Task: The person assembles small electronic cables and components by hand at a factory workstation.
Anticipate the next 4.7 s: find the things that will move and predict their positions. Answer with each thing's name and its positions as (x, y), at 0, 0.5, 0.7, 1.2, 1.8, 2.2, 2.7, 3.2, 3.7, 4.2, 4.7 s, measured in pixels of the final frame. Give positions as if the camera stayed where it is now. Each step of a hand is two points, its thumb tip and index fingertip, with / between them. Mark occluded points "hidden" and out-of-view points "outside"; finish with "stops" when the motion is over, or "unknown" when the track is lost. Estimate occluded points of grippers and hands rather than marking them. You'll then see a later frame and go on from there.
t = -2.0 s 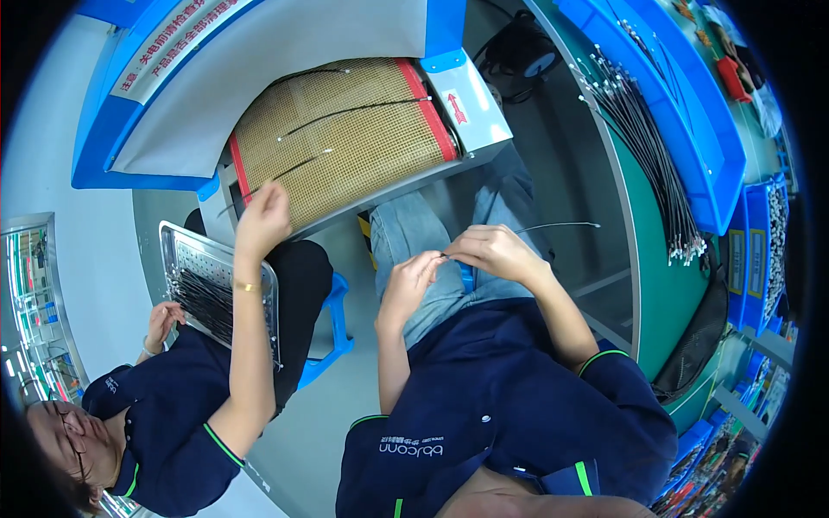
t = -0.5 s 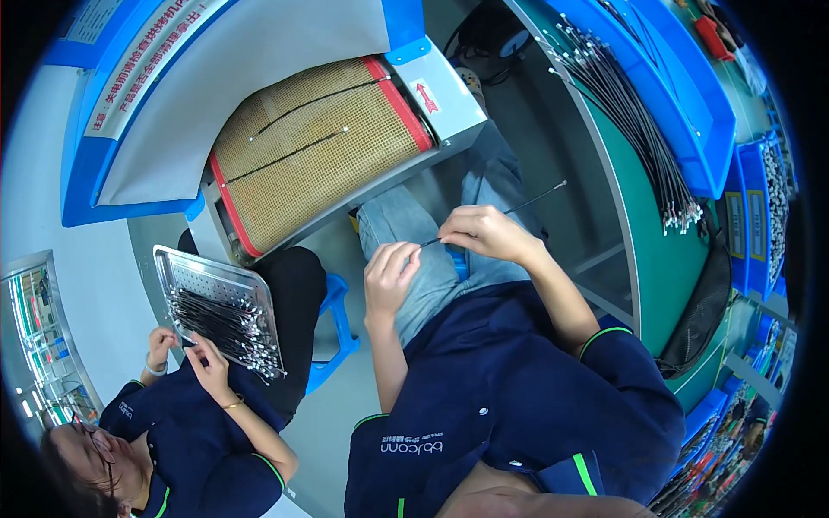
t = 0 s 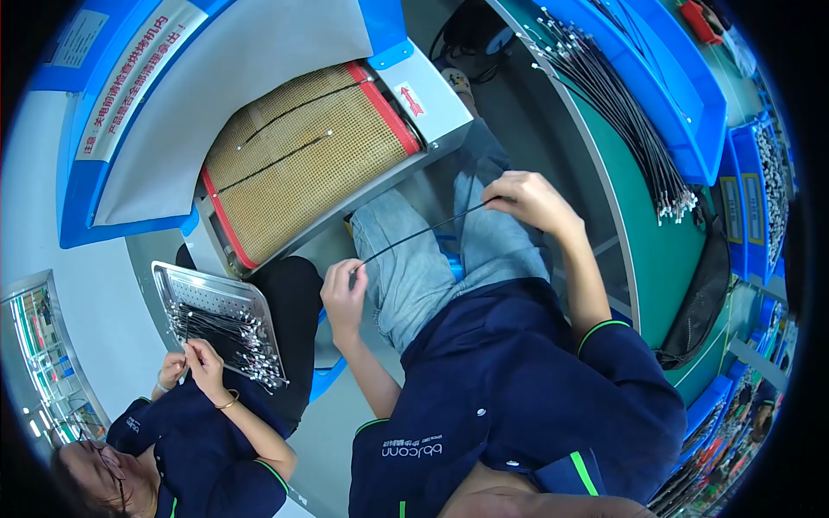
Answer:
thin black cable with white connectors: (425, 231) (420, 232) (420, 236) (415, 241) (278, 186) (259, 138) (357, 105) stops
thin black cable with white connectors: hidden hidden hidden hidden hidden hidden hidden hidden (696, 100) (544, 227) (512, 199)
left hand: (364, 266)/(360, 262) (345, 272)/(340, 270) (343, 275)/(338, 272) (339, 276)/(334, 274) (243, 212)/(238, 211) (230, 181)/(226, 181) (238, 189)/(224, 181) (359, 242)/(352, 226) (385, 254)/(383, 241) (414, 248)/(393, 216) (438, 231)/(437, 230)
right hand: (489, 207)/(487, 198) (500, 203)/(500, 196) (499, 208)/(500, 202) (494, 214)/(496, 209) (397, 164)/(402, 155) (358, 123)/(361, 113) (586, 119)/(586, 101) (689, 140)/(697, 138) (713, 160)/(720, 152) (563, 233)/(557, 220) (463, 225)/(457, 216)

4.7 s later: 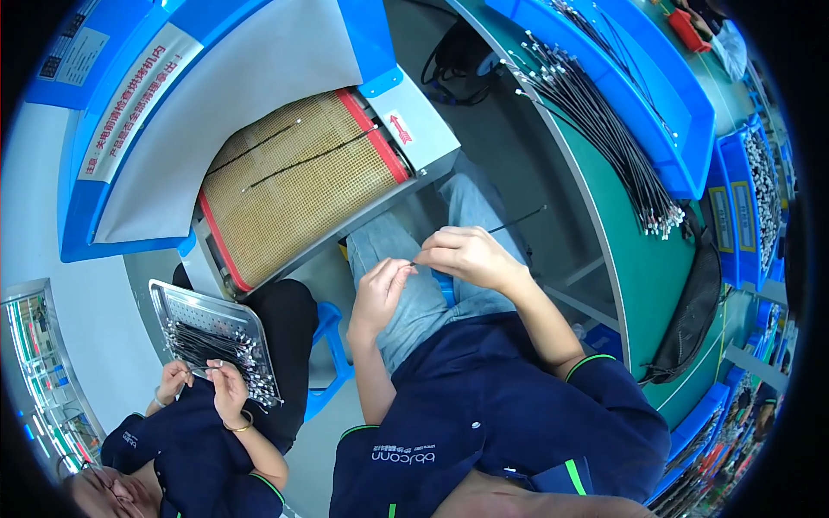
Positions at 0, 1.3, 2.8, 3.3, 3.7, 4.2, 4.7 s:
thin black cable with white connectors: (479, 237) (462, 242) (416, 258) (367, 230) (315, 189) (342, 164) (342, 164)
left hand: (409, 269)/(409, 267) (394, 266)/(396, 262) (340, 293)/(337, 290) (292, 259)/(289, 258) (255, 227)/(250, 226) (246, 227)/(236, 218) (345, 273)/(340, 261)
right hand: (431, 264)/(424, 257) (432, 258)/(432, 251) (495, 243)/(498, 237) (449, 220)/(454, 215) (385, 181)/(386, 172) (429, 178)/(427, 162) (671, 189)/(678, 182)

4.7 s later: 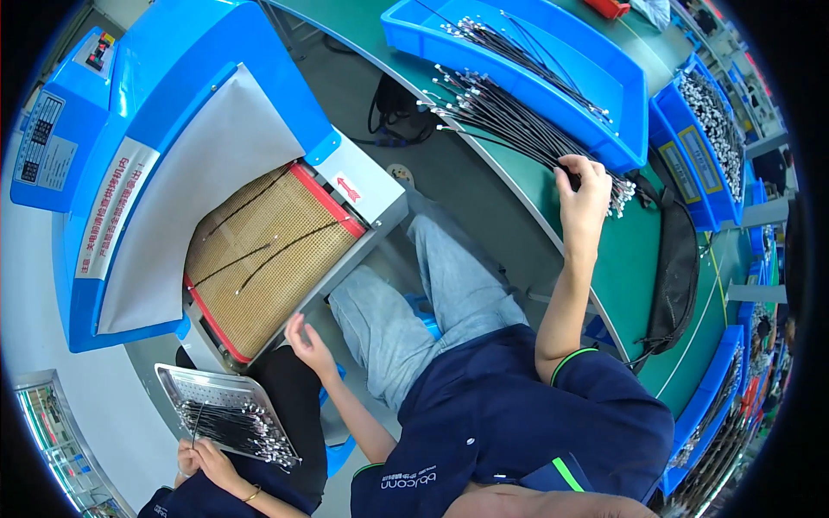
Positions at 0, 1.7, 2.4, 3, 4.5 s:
thin black cable with white connectors: hidden hidden (509, 135) (402, 289) (408, 279)
left hand: (304, 325)/(297, 316) (359, 319)/(360, 311) (341, 320)/(334, 308) (340, 326)/(343, 322) (365, 321)/(361, 317)
right hand: (557, 168)/(563, 158) (574, 172)/(582, 172) (543, 188)/(542, 177) (391, 301)/(382, 294) (370, 318)/(369, 310)

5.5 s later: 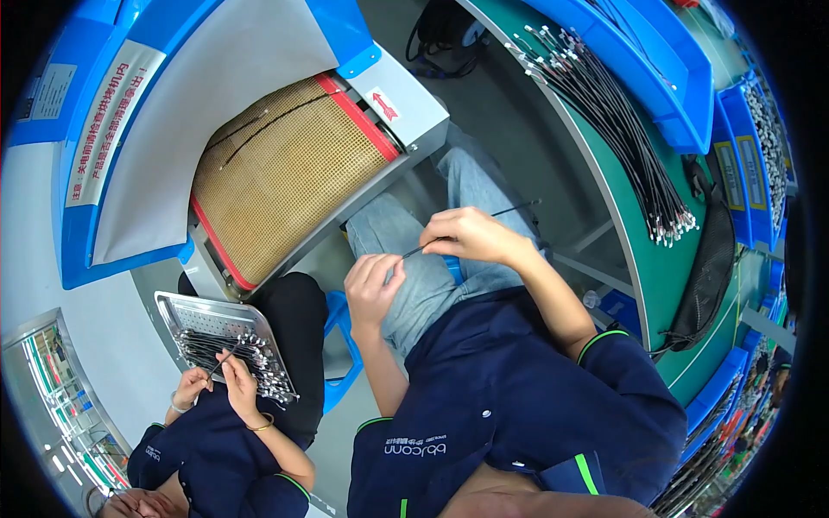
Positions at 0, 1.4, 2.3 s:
thin black cable with white connectors: (460, 228) (411, 227) (412, 240)
left hand: (394, 262)/(392, 258) (334, 283)/(331, 281) (333, 285)/(329, 285)
right hand: (430, 249)/(431, 240) (497, 207)/(497, 199) (495, 218)/(497, 211)

